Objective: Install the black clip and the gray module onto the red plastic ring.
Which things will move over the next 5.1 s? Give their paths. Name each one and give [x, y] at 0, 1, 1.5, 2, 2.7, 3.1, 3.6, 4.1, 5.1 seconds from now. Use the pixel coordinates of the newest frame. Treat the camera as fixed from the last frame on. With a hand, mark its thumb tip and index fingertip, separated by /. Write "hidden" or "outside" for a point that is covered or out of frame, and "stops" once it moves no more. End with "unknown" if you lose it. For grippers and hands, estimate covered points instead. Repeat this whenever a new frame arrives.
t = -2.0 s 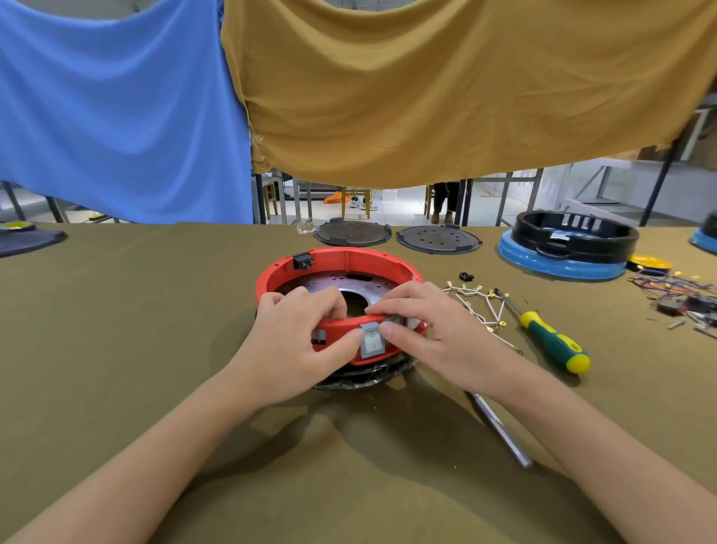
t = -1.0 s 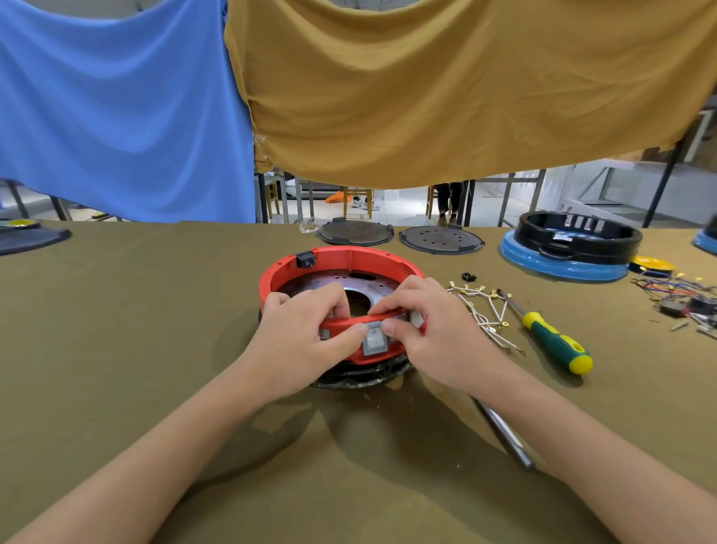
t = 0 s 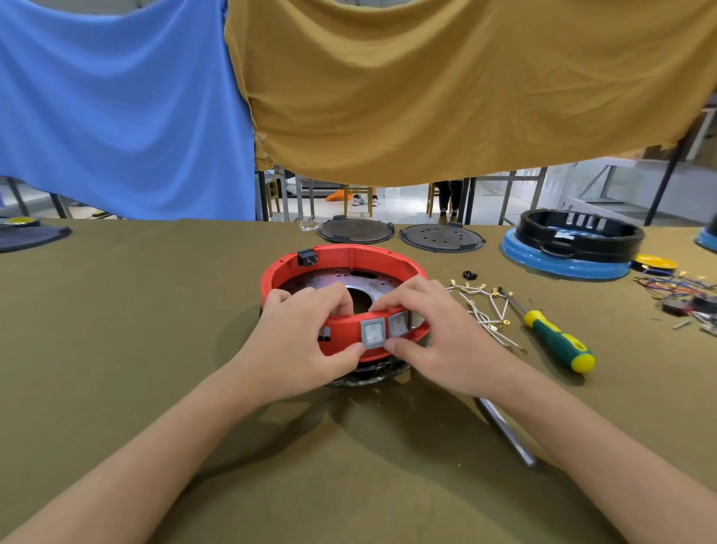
gray rocker switch module: [373, 332] [370, 333] [354, 337] [340, 340] [332, 340] [330, 339] [328, 337] stops
left hand: [365, 346]/[345, 326] [365, 330]/[342, 326] [356, 330]/[318, 329] [348, 329]/[323, 326] [368, 331]/[345, 327] [368, 327]/[347, 326] [365, 328]/[352, 325] [360, 326]/[351, 324] [361, 321]/[356, 320]
right hand: [382, 339]/[368, 308] [405, 319]/[388, 291] [413, 313]/[394, 289] [419, 304]/[395, 293] [399, 316]/[394, 309] [388, 325]/[385, 313] [413, 311]/[397, 306] [384, 321]/[387, 309] [383, 321]/[380, 311]

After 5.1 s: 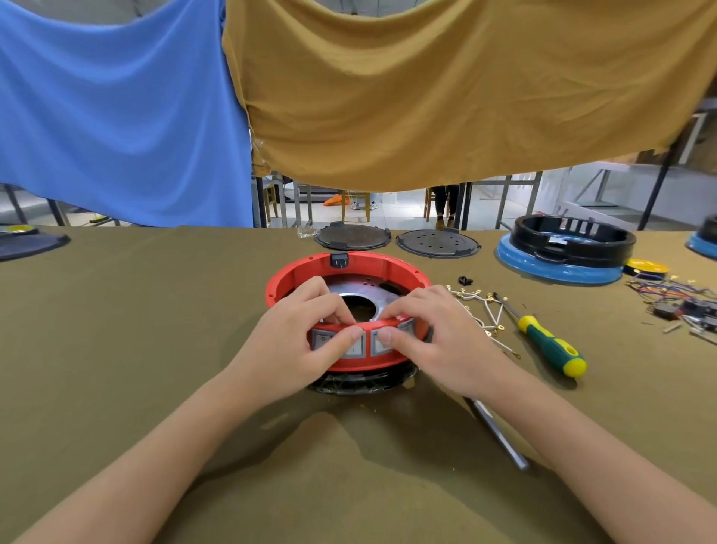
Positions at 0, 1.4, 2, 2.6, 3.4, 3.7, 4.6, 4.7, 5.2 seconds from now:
red plastic ring housing on a black and metal base: [351, 319] [355, 332] [362, 361] [356, 371] [349, 369] [357, 368] [357, 378] stops
gray rocker switch module: [322, 341] [368, 360] [319, 394] [359, 419] [402, 405] [440, 386] [430, 406] stops
left hand: [357, 328]/[352, 327] [282, 288]/[283, 278] [282, 308]/[300, 283] [280, 298]/[302, 292] [276, 297]/[299, 286] [281, 288]/[291, 291] [287, 309]/[304, 293] stops
right hand: [378, 328]/[375, 318] [412, 303]/[401, 293] [421, 294]/[420, 277] [426, 295]/[425, 286] [424, 283]/[419, 292] [427, 279]/[416, 278] [418, 308]/[416, 290] [418, 308]/[416, 289] [420, 302]/[415, 291]

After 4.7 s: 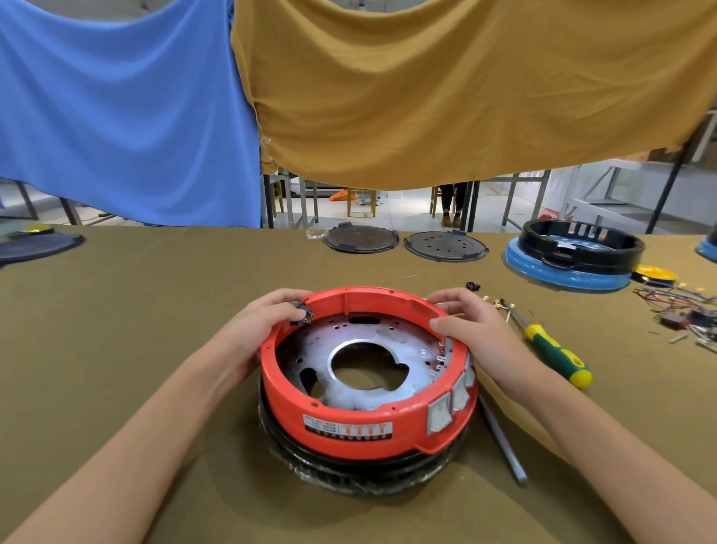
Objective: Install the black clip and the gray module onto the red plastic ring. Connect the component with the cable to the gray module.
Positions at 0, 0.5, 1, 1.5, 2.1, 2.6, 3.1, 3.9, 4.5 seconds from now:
red plastic ring housing on a black and metal base: [367, 385] [368, 387] [367, 385] [369, 384] [373, 384] [378, 374] stops
gray rocker switch module: [438, 413] [442, 414] [441, 416] [442, 412] [453, 411] [472, 385] [474, 389] [473, 385] [476, 371]
white cable with brass terminals: hidden hidden [486, 322] [473, 310] [468, 257] [398, 252] [366, 285] [369, 265] [385, 252]
left hand: [299, 318]/[317, 301] [297, 315]/[316, 302] [294, 323]/[325, 315] [294, 323]/[321, 304] [293, 321]/[323, 303] [297, 320]/[326, 310] [333, 252]/[355, 293] [339, 263]/[359, 275] [298, 302]/[326, 276]
right hand: [428, 319]/[426, 299] [430, 312]/[425, 301] [533, 278]/[518, 270] [460, 314]/[460, 310] [487, 264]/[483, 261] [438, 273]/[432, 264] [412, 300]/[404, 295] [402, 277]/[399, 273] [433, 265]/[424, 278]

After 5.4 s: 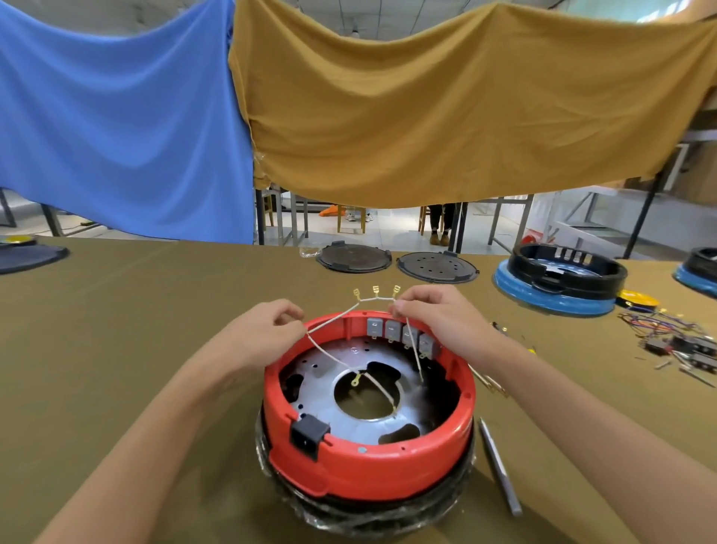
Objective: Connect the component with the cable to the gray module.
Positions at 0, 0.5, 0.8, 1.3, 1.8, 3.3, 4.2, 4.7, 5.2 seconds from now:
red plastic ring housing on a black and metal base: [367, 417] [365, 419] [371, 402] [371, 404] [371, 404] [371, 404] [382, 433] [386, 447] [386, 447]
gray rocker switch module: [426, 345] [402, 336] [387, 322] [375, 321] [375, 321] [375, 321] hidden hidden hidden
white cable with brass terminals: [364, 302] [379, 299] [367, 310] [357, 313] [350, 333] [349, 347] [353, 354] [356, 376] [350, 382]
left hand: [305, 324]/[309, 324] [297, 335]/[306, 310] [306, 320]/[312, 302] [334, 326]/[336, 338] [332, 335]/[341, 339] [339, 350]/[342, 354] [308, 351]/[342, 327] [346, 364]/[341, 352] [351, 385]/[349, 388]
right hand: [393, 301]/[388, 318] [414, 296]/[411, 318] [398, 304]/[397, 321] [389, 313]/[387, 293] [372, 327]/[367, 328] [362, 352]/[375, 355] [356, 345]/[359, 350] [357, 367]/[366, 373] [348, 374]/[351, 373]

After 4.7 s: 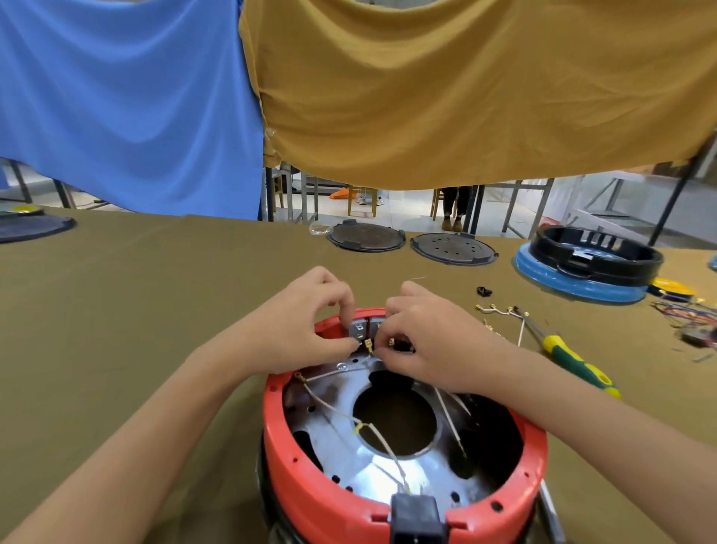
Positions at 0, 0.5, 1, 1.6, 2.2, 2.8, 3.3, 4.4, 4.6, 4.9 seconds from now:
left hand: [358, 343]/[354, 330] [363, 365]/[362, 369] [361, 363]/[360, 368] [365, 361]/[352, 365] [367, 358]/[352, 364] [365, 359]/[353, 363] [364, 361]/[354, 366] [362, 361]/[357, 366] [363, 361]/[358, 367] [360, 357]/[358, 356]
right hand: [370, 346]/[380, 353] [361, 353]/[363, 353] [359, 350]/[365, 352] [358, 346]/[369, 347] [359, 344]/[375, 348] [359, 347]/[375, 351] [360, 345]/[372, 352] [360, 345]/[373, 353] [358, 344]/[373, 349] [359, 345]/[374, 348]

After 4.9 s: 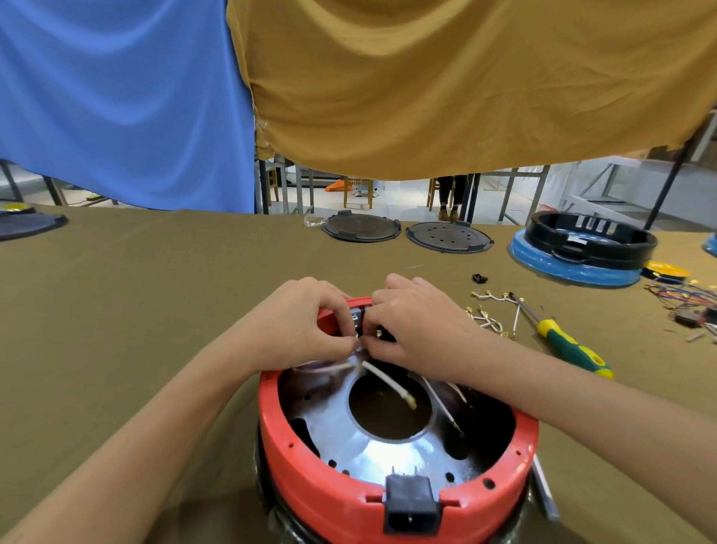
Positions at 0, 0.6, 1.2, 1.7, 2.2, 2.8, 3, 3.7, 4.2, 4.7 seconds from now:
white cable with brass terminals: [357, 351] [354, 347] [355, 347] [368, 344] [368, 345] [372, 347] stops
left hand: [356, 345]/[353, 344] [346, 325]/[346, 310] [347, 320]/[347, 303] [358, 337]/[371, 335] [365, 348]/[370, 350] [373, 348]/[371, 347] [371, 348]/[366, 347] [370, 344]/[363, 347] [373, 343]/[365, 347] [376, 345]/[368, 347]
right hand: [354, 333]/[370, 335] [353, 331]/[369, 335] [351, 334]/[367, 338] [376, 344]/[388, 340] [371, 346]/[375, 345] [370, 347]/[382, 347] [368, 346]/[380, 346] [375, 353]/[402, 354] [372, 344]/[402, 353] [382, 344]/[400, 354]

